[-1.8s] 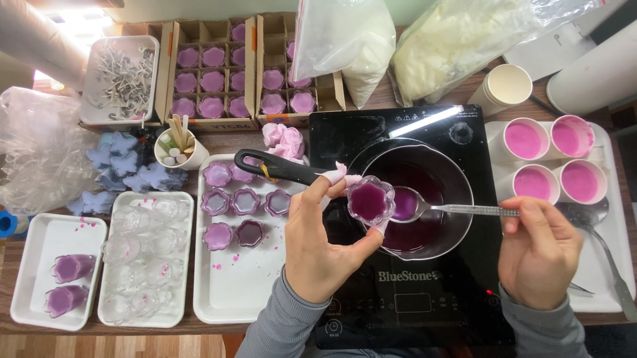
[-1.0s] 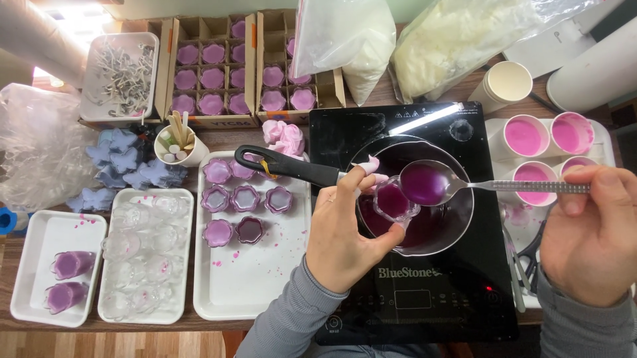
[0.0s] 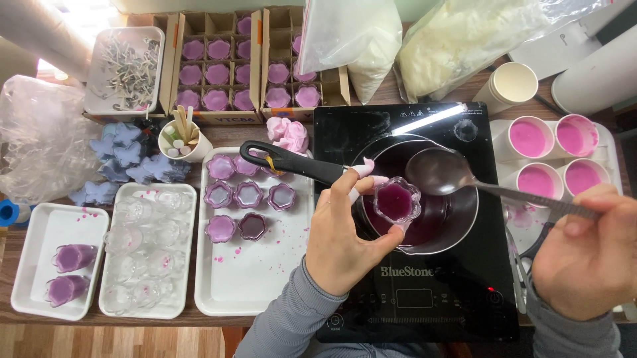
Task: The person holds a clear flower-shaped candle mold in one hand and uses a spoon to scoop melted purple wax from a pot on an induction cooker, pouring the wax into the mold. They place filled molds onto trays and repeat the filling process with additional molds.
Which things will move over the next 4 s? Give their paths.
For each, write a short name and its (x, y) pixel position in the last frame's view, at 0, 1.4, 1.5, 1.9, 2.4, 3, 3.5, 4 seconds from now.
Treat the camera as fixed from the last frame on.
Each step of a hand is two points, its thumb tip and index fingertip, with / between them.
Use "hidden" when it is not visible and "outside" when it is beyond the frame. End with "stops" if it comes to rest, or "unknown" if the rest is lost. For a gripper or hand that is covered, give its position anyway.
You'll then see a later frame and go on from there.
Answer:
metal spoon with textured handle: (500, 191) (440, 210) (445, 206) (471, 185) (482, 182) (462, 216) (516, 181) (451, 188)
left hand: (398, 226)/(362, 166) (398, 233)/(368, 180) (397, 231)/(367, 189) (397, 224)/(362, 188) (401, 222)/(371, 181) (401, 221)/(373, 179) (400, 223)/(366, 183) (400, 223)/(366, 183)
right hand: (620, 216)/(581, 220) (505, 202)/(490, 200) (515, 200)/(498, 201) (560, 192)/(539, 193) (591, 186)/(566, 189) (581, 265)/(557, 248) (624, 204)/(591, 212) (514, 191)/(501, 193)

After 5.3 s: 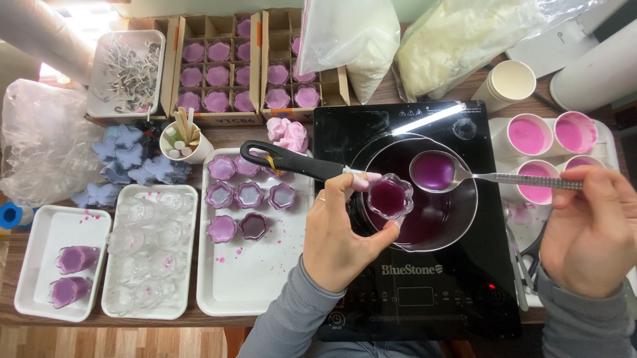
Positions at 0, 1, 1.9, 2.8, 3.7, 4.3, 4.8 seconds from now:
metal spoon with textured handle: (494, 178) (494, 191) (432, 214) (482, 183) (466, 204) (490, 168) (440, 190)
right hand: (592, 185)/(569, 192) (618, 223)/(577, 223) (483, 203)/(469, 204) (579, 184)/(555, 187) (602, 243)/(571, 225) (588, 175)/(562, 178) (493, 185)/(480, 185)

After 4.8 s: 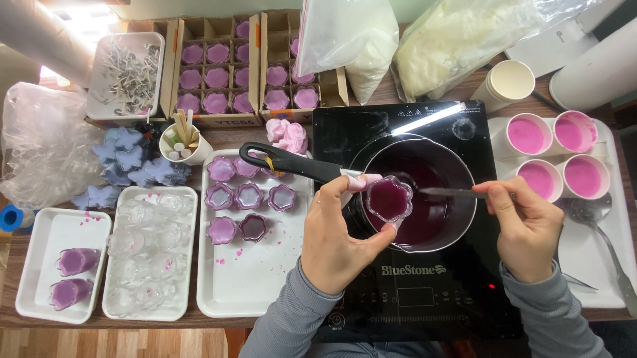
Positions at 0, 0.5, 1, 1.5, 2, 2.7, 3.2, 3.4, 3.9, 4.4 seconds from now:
metal spoon with textured handle: (439, 191) (435, 212) (472, 183) (486, 177) (471, 197) (492, 185) (445, 187) (438, 195) (435, 213) (467, 187)
left hand: (394, 222)/(357, 182) (387, 219)/(350, 180) (394, 224)/(353, 185) (400, 219)/(370, 176) (400, 219)/(368, 177) (399, 221)/(366, 179) (399, 223)/(363, 180) (396, 222)/(365, 183) stops
right hand: (492, 185)/(479, 186) (501, 196)/(481, 197) (564, 179)/(540, 181) (590, 170)/(566, 183) (592, 202)/(560, 204) (618, 212)/(576, 213) (509, 179)/(492, 185) (492, 186)/(479, 186) (495, 198)/(478, 199) (553, 183)/(530, 187)

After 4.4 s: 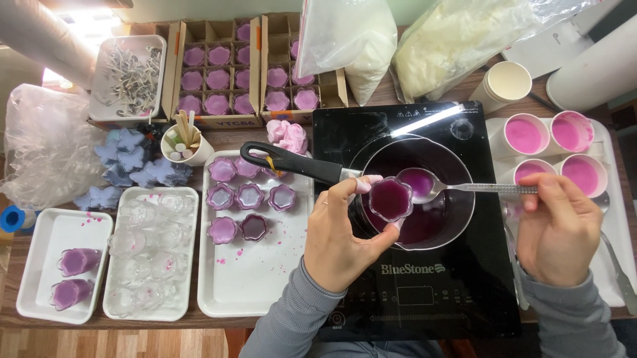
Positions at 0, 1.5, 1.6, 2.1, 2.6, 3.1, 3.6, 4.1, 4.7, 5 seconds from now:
metal spoon with textured handle: (466, 187) (468, 223) (467, 230) (474, 209) (441, 213) (388, 240) (319, 262) (287, 268) (250, 279) (245, 279)
clear flower-shaped candle mold: (390, 200) (396, 200) (396, 200) (393, 204) (371, 216) (330, 238) (286, 257) (265, 261) (262, 253) (262, 253)
left hand: (396, 224)/(363, 185) (399, 219)/(366, 178) (400, 219)/(366, 178) (397, 224)/(356, 184) (370, 247)/(318, 212) (311, 282)/(253, 257) (254, 307)/(195, 294) (232, 304)/(181, 290) (232, 285)/(193, 273) (232, 283)/(195, 274)
right hand: (550, 183)/(527, 186) (564, 264)/(569, 262) (562, 278)/(563, 279) (604, 240)/(577, 227) (542, 215)/(514, 226) (478, 247)/(455, 250) (389, 265)/(371, 265) (331, 265)/(324, 265) (284, 281)/(282, 277) (278, 283)/(276, 279)

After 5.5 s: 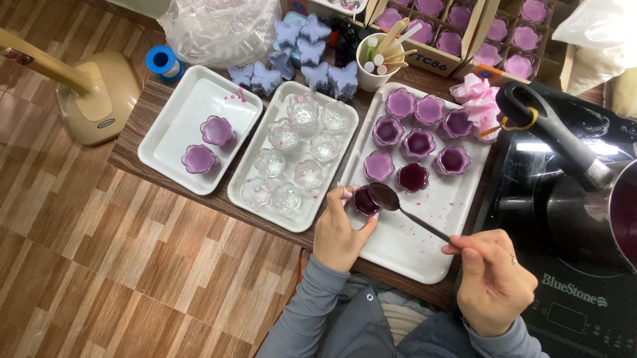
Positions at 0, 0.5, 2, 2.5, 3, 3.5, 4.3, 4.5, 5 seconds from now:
metal spoon with textured handle: (413, 218) (400, 216) (349, 191) (322, 192) (398, 214) (591, 266) outside outside outside
clear flower-shaped candle mold: (366, 202) (366, 200) (412, 200) stops
clear flower-shaped candle mold: (287, 198) (287, 198) (287, 198) (288, 192) (321, 197) (537, 237) (625, 242) (606, 235) (601, 228)
left hand: (374, 215)/(347, 192) (376, 216)/(348, 190) (299, 213)/(275, 178) (300, 205)/(278, 178) (339, 212)/(313, 176) (533, 259)/(533, 207) (618, 264)/(634, 207) (599, 258)/(613, 202) (592, 253)/(610, 194)
right hand: (462, 240)/(457, 235) (445, 246)/(444, 243) (399, 193)/(391, 195) (366, 198)/(363, 197) (483, 242)/(463, 239) outside outside outside outside

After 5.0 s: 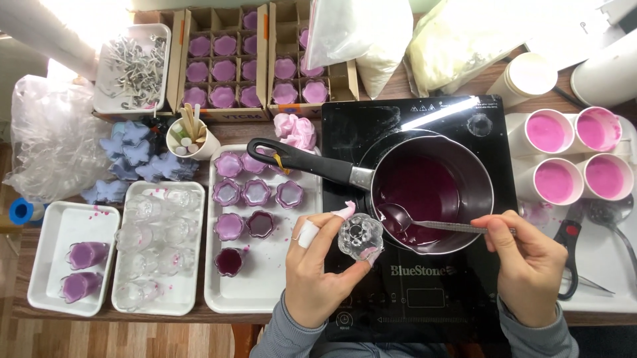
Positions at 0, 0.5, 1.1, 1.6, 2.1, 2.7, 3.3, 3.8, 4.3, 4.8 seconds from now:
metal spoon with textured handle: (438, 225) (451, 212) (511, 197) (492, 218) (516, 204) (451, 195) (437, 215) (467, 199) (505, 189) (483, 210)
clear flower-shaped candle mold: (360, 237) (368, 233) (404, 217) (413, 209) (408, 207) (400, 214) (392, 211) (389, 212) (399, 208) (408, 205)
left hand: (368, 258)/(348, 209) (376, 253)/(352, 206) (408, 238)/(382, 178) (418, 232)/(380, 160) (410, 232)/(396, 182) (406, 237)/(384, 187) (396, 232)/(373, 186) (395, 235)/(364, 181) (404, 231)/(384, 183) (414, 228)/(378, 161)
right hand: (491, 220)/(477, 222) (536, 218)/(514, 218) (633, 222)/(597, 230) (593, 239)/(579, 239) (632, 237)/(591, 239) (507, 210)/(495, 207) (510, 217)/(490, 214) (557, 210)/(536, 213) (623, 213)/(587, 219) (613, 221)/(577, 228)

